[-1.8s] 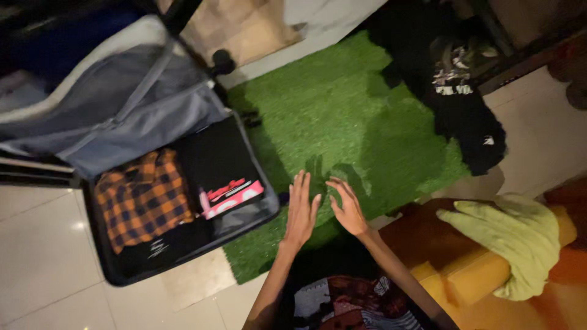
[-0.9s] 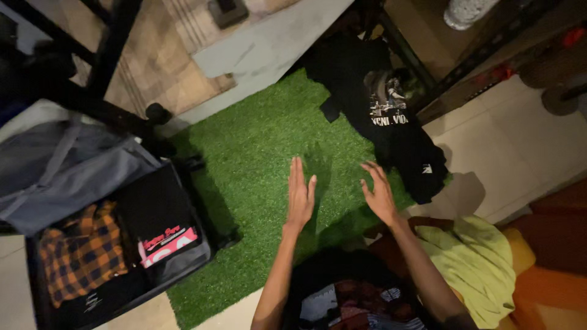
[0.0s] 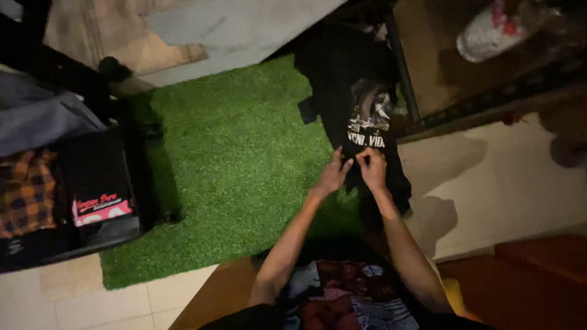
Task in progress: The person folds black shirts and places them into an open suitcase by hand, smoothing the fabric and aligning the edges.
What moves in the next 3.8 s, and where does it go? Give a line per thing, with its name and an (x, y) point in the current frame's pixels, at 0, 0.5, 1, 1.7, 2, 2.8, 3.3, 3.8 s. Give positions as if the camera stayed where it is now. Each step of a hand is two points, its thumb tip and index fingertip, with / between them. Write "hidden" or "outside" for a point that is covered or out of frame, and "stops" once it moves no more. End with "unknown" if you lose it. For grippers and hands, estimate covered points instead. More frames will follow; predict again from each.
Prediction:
black long-sleeve shirt with VENI VIDI VARTY print: (365, 117) (363, 117) (318, 148) (261, 170) (248, 184) (175, 127) (262, 170) (262, 174)
left hand: (350, 156)/(339, 142) (334, 160)/(328, 153) (252, 194)/(253, 189) (201, 227)/(209, 225) (177, 238)/(191, 227) (62, 219)/outside (224, 239)/(224, 239) (210, 222)/(185, 219)
right hand: (357, 154)/(362, 155) (354, 152)/(358, 154) (282, 217)/(279, 212) (303, 199)/(310, 186) (308, 204)/(316, 191) (352, 104)/(340, 55) (356, 194)/(361, 187) (348, 185)/(354, 176)

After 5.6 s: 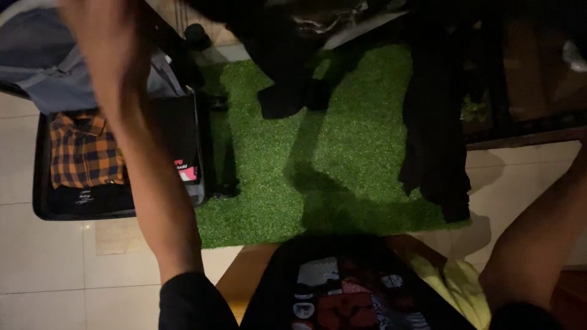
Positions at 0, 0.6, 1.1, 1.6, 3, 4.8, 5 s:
black long-sleeve shirt with VENI VIDI VARTY print: (316, 20) (366, 121) (363, 128) (361, 133) (367, 134) (355, 115) (348, 117)
left hand: (185, 9)/outside (284, 196)/(272, 199) (283, 217)/(272, 209) (268, 175)/(250, 173) (251, 187)/(248, 193) (239, 73)/(241, 70) (317, 190)/(316, 185)
right hand: (532, 118)/(537, 116) (430, 197)/(428, 185) (438, 207)/(434, 195) (445, 189)/(463, 185) (453, 198)/(454, 195) (370, 124)/(371, 124) (366, 119)/(366, 119)

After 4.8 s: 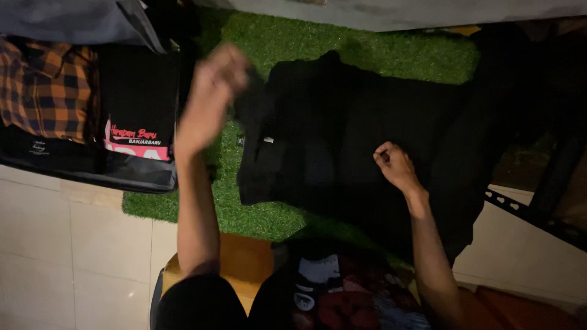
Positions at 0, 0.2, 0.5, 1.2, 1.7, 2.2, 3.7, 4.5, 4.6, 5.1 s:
black long-sleeve shirt with VENI VIDI VARTY print: (362, 151) (353, 149) (338, 150) (339, 167) (344, 170) (346, 166) (349, 144) (362, 141) (359, 140) (351, 137)
left hand: (240, 88)/(244, 82) (306, 233)/(305, 223) (275, 102)/(277, 84) (281, 116)/(276, 109) (271, 36)/(260, 15) (298, 113)/(281, 88) (247, 169)/(234, 166) (277, 184)/(274, 182) (268, 192)/(268, 188) (245, 256)/(241, 253)
right hand: (375, 155)/(376, 155) (372, 149)/(371, 148) (365, 98)/(368, 87) (360, 139)/(357, 130) (361, 138)/(359, 128) (365, 133)/(366, 113) (410, 199)/(424, 187) (391, 224)/(388, 211) (392, 223)/(389, 210) (389, 227)/(381, 217)

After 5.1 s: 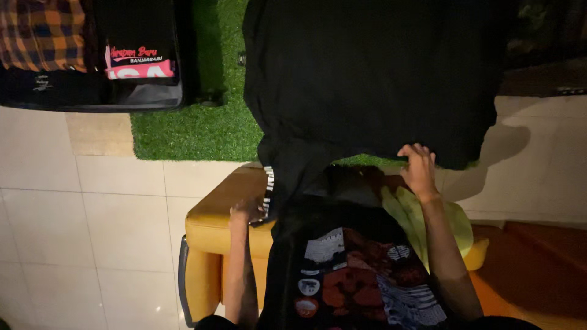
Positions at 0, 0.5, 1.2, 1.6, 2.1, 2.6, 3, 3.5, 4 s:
black long-sleeve shirt with VENI VIDI VARTY print: (367, 75) (360, 76) (364, 75) (365, 71) (368, 72) (373, 80) (377, 82) (379, 76) (377, 69)
left hand: (264, 210)/(259, 208) (268, 144)/(264, 148) (255, 154)/(250, 161) (244, 133)/(225, 128) (249, 35)/(240, 31) (258, 11)/(247, 2) outside outside (301, 67)/(282, 43)
right hand: (409, 169)/(401, 159) (439, 139)/(455, 138) (456, 149)/(464, 151) (468, 155)/(475, 154) (453, 54)/(456, 44) (506, 6)/outside (522, 8)/(536, 2) outside (414, 82)/(431, 57)

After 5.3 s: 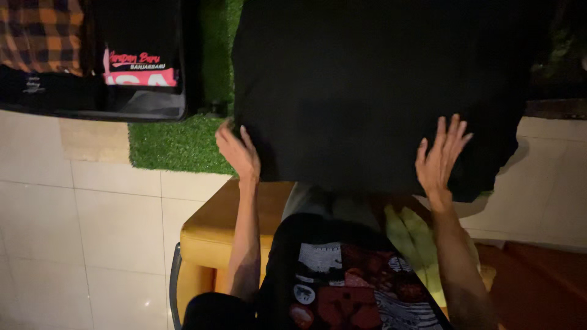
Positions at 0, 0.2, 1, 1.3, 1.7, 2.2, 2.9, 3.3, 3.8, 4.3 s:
left hand: (246, 128)/(233, 124) (248, 133)/(240, 135) (279, 133)/(264, 112) (271, 133)/(256, 117) (261, 167)/(251, 165) (259, 167)/(254, 168) (249, 162)/(249, 172) (248, 128)/(250, 137) (252, 96)/(254, 105) (249, 103)/(245, 101)
right hand: (422, 139)/(438, 118) (391, 154)/(400, 133) (415, 149)/(427, 126) (452, 156)/(471, 137) (471, 170)/(478, 176) (458, 172)/(466, 169) (510, 161)/(506, 155) (519, 133)/(516, 127) (500, 116)/(486, 114) (500, 121)/(499, 120)

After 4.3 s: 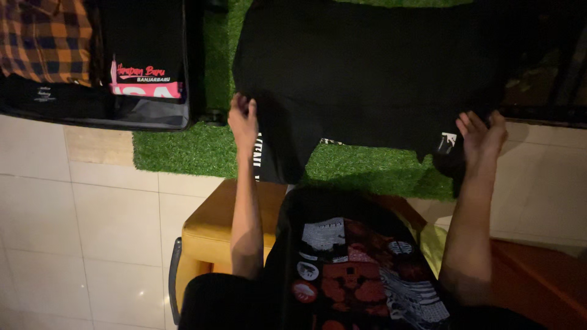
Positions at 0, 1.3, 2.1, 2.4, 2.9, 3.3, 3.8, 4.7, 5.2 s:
black long-sleeve shirt with VENI VIDI VARTY print: (362, 79) (359, 85) (387, 74) (387, 75) (382, 81) (382, 80) (377, 83) (371, 88) (367, 87)
left hand: (251, 101)/(246, 99) (273, 121)/(268, 116) (259, 135)/(252, 134) (258, 136)/(253, 136) (254, 132)/(252, 133) (252, 130)/(236, 126) (420, 132)/(431, 108) (418, 107)/(418, 100) (452, 129)/(466, 114)
right hand: (496, 117)/(495, 116) (356, 88)/(357, 87) (490, 145)/(493, 141) (497, 148)/(507, 146) (496, 148)/(503, 146) (486, 142)/(491, 141) (481, 147)/(492, 143) (476, 158)/(486, 153) (468, 162)/(481, 172)

